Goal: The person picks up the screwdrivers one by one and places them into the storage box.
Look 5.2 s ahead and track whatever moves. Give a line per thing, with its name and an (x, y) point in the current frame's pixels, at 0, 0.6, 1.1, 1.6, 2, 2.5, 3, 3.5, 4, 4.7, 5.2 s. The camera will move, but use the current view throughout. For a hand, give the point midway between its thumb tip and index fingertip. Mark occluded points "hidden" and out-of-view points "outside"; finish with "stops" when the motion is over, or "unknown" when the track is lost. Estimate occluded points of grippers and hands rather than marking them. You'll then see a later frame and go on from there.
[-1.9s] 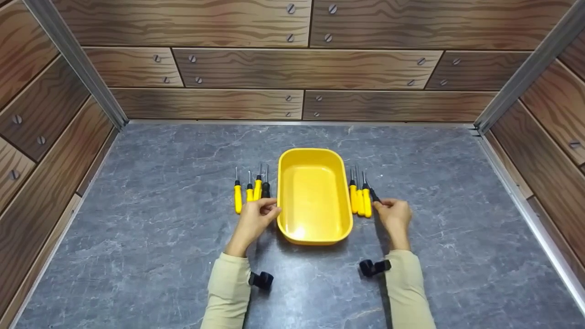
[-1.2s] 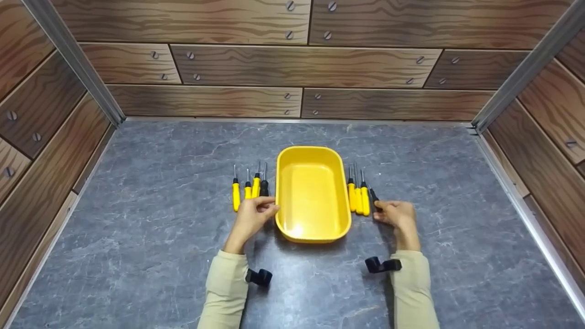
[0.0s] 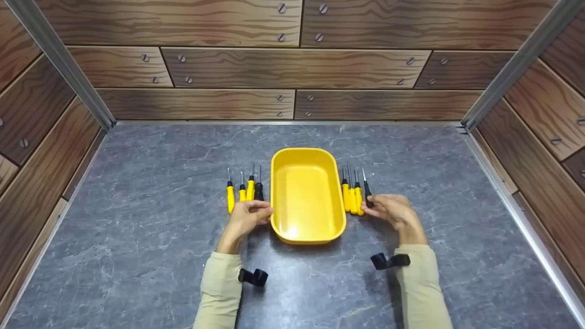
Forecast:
small black screwdriver: (367, 188) (351, 185) (341, 179) (331, 176) (322, 176) (312, 179) (306, 178) (301, 177) (299, 179) (294, 184) (291, 184)
right hand: (373, 202) (359, 195) (342, 191) (333, 189) (325, 188) (315, 191) (312, 190) (307, 190) (305, 192) (300, 196) (296, 197)

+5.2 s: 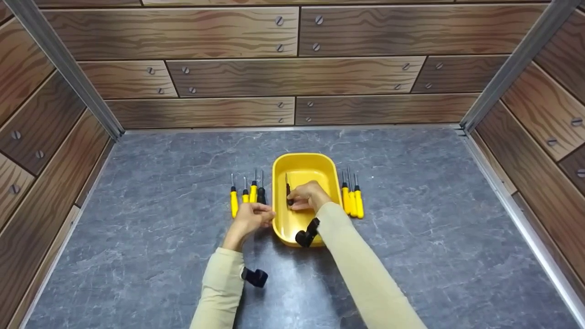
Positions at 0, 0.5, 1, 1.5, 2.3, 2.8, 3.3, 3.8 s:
yellow plastic storage box: (308, 199) (308, 199) (308, 199) (308, 199) (308, 199) (307, 200) (311, 207) (313, 214)
small black screwdriver: (288, 190) (281, 193) (280, 211) stops
right hand: (298, 201) (293, 202) (295, 202) (296, 199) (312, 189) (329, 184) (350, 185) (363, 192)

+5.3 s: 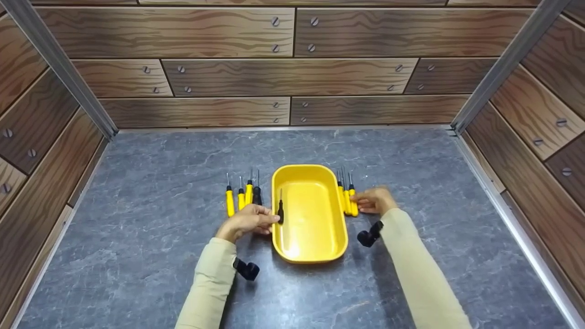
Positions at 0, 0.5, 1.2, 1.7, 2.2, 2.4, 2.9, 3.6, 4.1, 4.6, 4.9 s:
yellow-handled screwdriver: (353, 196) (353, 196) (354, 195) (355, 195) (357, 194) (357, 194) (359, 193) (355, 189) (353, 186) (352, 184) (346, 181)

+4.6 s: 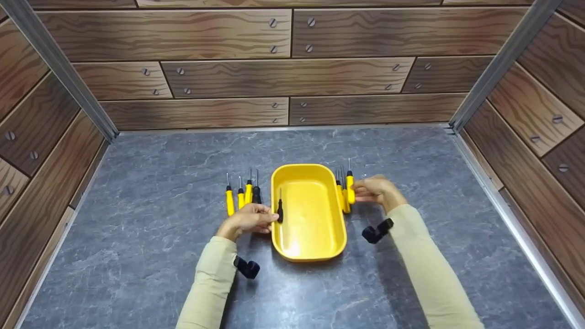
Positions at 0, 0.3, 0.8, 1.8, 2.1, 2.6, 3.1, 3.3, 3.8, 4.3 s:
yellow-handled screwdriver: (350, 182) (345, 180) (332, 182) (325, 183) (319, 186) (312, 189) (309, 190) (306, 191) (301, 195) (298, 197)
right hand: (356, 192) (352, 190) (341, 192) (334, 195) (330, 197) (325, 200) (321, 200) (319, 202) (313, 205) (310, 207)

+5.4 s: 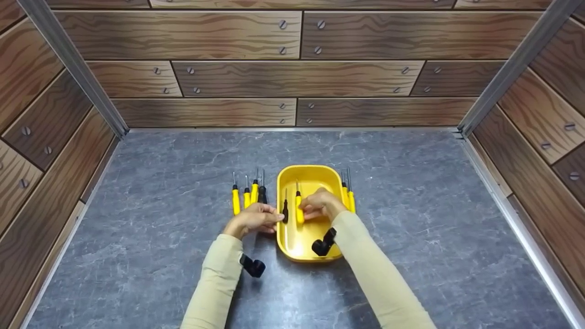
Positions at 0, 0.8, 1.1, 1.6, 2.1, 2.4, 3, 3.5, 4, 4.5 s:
right hand: (311, 209) (306, 212) (304, 213) (302, 214) (302, 213) (304, 212) (308, 207) (311, 204) (326, 197) (346, 189)

